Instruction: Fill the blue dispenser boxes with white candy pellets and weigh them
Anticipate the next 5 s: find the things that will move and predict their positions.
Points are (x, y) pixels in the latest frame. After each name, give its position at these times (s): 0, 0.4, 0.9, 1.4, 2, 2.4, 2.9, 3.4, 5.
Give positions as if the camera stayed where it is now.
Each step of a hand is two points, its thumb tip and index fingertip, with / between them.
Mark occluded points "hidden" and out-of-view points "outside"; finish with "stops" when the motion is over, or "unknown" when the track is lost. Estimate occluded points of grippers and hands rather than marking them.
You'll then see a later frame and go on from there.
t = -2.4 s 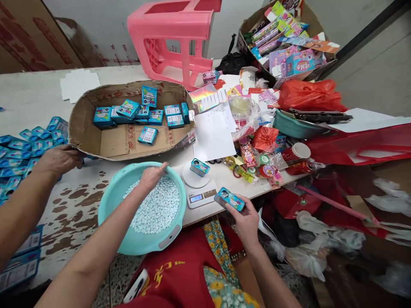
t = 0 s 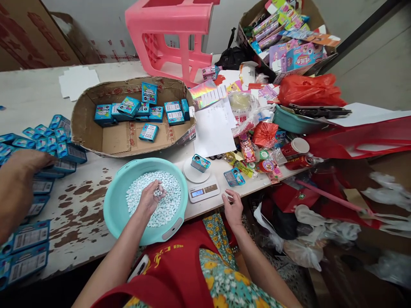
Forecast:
blue dispenser box: (200, 163) (200, 163) (200, 163) (200, 163) (200, 163) (187, 173) (162, 193) (164, 190) (202, 165)
blue dispenser box: (149, 132) (149, 132) (149, 132) (149, 132) (149, 132) (149, 132) (149, 132) (149, 132) (184, 219)
left hand: (160, 182)/(162, 183) (160, 186)/(159, 184) (167, 190)/(165, 189) (170, 191)/(170, 190) (174, 210)/(173, 211) (147, 194)/(149, 201) (126, 173)/(132, 186) (126, 173)/(134, 184) (157, 177)/(154, 173)
right hand: (225, 196)/(225, 192) (222, 191)/(223, 188) (221, 191)/(221, 188) (220, 188)/(221, 185) (199, 168)/(207, 159) (184, 178)/(188, 168) (156, 199)/(157, 188) (159, 196)/(161, 185) (175, 218)/(175, 207)

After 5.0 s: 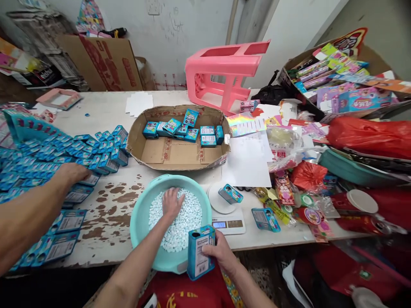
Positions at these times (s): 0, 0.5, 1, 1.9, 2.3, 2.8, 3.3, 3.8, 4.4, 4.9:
blue dispenser box: (201, 252) (194, 238) (196, 216) (182, 220) (182, 219) (181, 220) (198, 216) (190, 214) (181, 222) (182, 218)
right hand: (201, 250)/(200, 236) (197, 242)/(201, 232) (192, 229)/(196, 216) (176, 234)/(177, 222) (175, 235)/(176, 222) (175, 237)/(176, 223) (190, 234)/(195, 221) (187, 229)/(192, 218) (175, 238)/(179, 223) (177, 236)/(180, 222)

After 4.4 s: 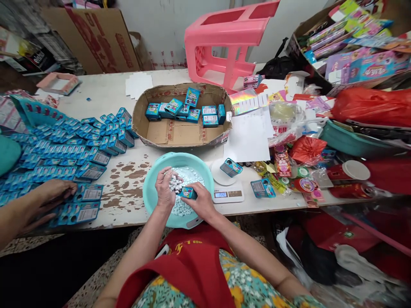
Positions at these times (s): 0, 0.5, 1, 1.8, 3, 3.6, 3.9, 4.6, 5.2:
blue dispenser box: (231, 168) (231, 168) (231, 168) (231, 168) (231, 168) (231, 168) (231, 165) (195, 155) (141, 158)
blue dispenser box: (187, 192) (188, 189) (189, 187) (197, 190) (235, 218) (253, 217) (256, 217) (249, 199) (232, 165)
left hand: (172, 171)/(171, 170) (174, 169)/(173, 170) (178, 166)/(179, 170) (179, 180)/(179, 181) (195, 176)/(194, 172) (226, 167)/(230, 157) (227, 169)/(235, 154) (197, 160)/(195, 149) (144, 159)/(136, 156)
right hand: (183, 198)/(186, 187) (184, 196)/(187, 186) (186, 193)/(188, 184) (194, 195)/(197, 184) (233, 225)/(237, 212) (252, 221)/(255, 213) (255, 220)/(258, 214) (249, 200)/(253, 195) (233, 171)/(240, 163)

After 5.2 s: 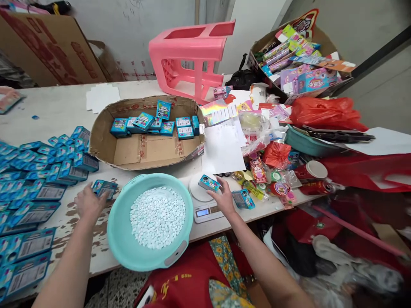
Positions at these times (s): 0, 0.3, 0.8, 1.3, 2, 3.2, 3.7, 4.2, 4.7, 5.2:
blue dispenser box: (209, 183) (209, 184) (209, 184) (209, 184) (171, 208) (209, 185) stops
blue dispenser box: (143, 121) (143, 121) (143, 121) (143, 121) (143, 121) (145, 121) (162, 176) (165, 225) (194, 233) (196, 225)
left hand: (108, 190)/(97, 188) (159, 210)/(158, 205) (172, 229)/(171, 229) (164, 201)/(165, 209) (139, 187)/(149, 198) (150, 128)/(139, 120) (146, 172)/(157, 170) (150, 218)/(159, 218) (175, 219)/(189, 229) (167, 213)/(166, 204)
right hand: (210, 191)/(217, 179) (227, 211)/(231, 204) (193, 242)/(191, 241) (210, 194)/(218, 184) (167, 215)/(169, 203) unknown

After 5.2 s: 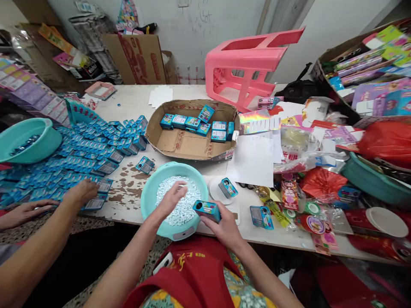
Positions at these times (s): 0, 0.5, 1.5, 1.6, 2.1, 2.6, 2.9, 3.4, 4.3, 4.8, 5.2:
blue dispenser box: (227, 188) (227, 188) (227, 188) (227, 188) (229, 186) (231, 184) (228, 194) (229, 208) (201, 199) (198, 196) (208, 200)
blue dispenser box: (207, 210) (246, 243) (239, 267) (241, 267) (254, 261) (254, 254) (232, 224) (223, 225) (197, 219) (196, 216) (208, 220)
left hand: (187, 193)/(187, 187) (181, 205)/(175, 197) (200, 186)/(200, 182) (203, 184)/(203, 179) (224, 188)/(234, 175) (229, 188)/(230, 181) (227, 202)/(229, 191) (184, 216)/(188, 212) (190, 196)/(197, 195) (181, 188)/(185, 189) (201, 205)/(211, 196)
right hand: (203, 217)/(205, 205) (242, 245)/(245, 237) (236, 265)/(242, 262) (238, 265)/(244, 261) (250, 260)/(255, 258) (251, 251)/(256, 248) (231, 233)/(234, 222) (219, 235)/(223, 220) (196, 227)/(196, 212) (194, 226)/(195, 208) (202, 231)/(204, 214)

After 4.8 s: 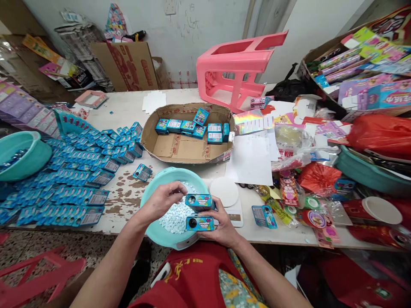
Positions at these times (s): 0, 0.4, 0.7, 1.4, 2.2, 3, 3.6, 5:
blue dispenser box: (200, 202) (211, 204) (231, 188) (232, 187) (233, 187) (230, 191) (200, 206) (131, 185)
blue dispenser box: (200, 224) (213, 226) (253, 227) (267, 218) (281, 229) (293, 225) (266, 223) (268, 216)
left hand: (182, 195)/(186, 196) (204, 211)/(213, 201) (222, 193)/(229, 186) (178, 167)/(201, 162) (231, 192)/(231, 179) (228, 196)/(224, 186) (173, 182)/(189, 184) (138, 182)/(130, 180)
right hand: (199, 233)/(198, 214) (207, 238)/(207, 219) (244, 235)/(247, 223) (274, 216)/(265, 202) (281, 230)/(279, 218) (285, 229)/(297, 224) (201, 213)/(202, 201) (266, 218)/(278, 215)

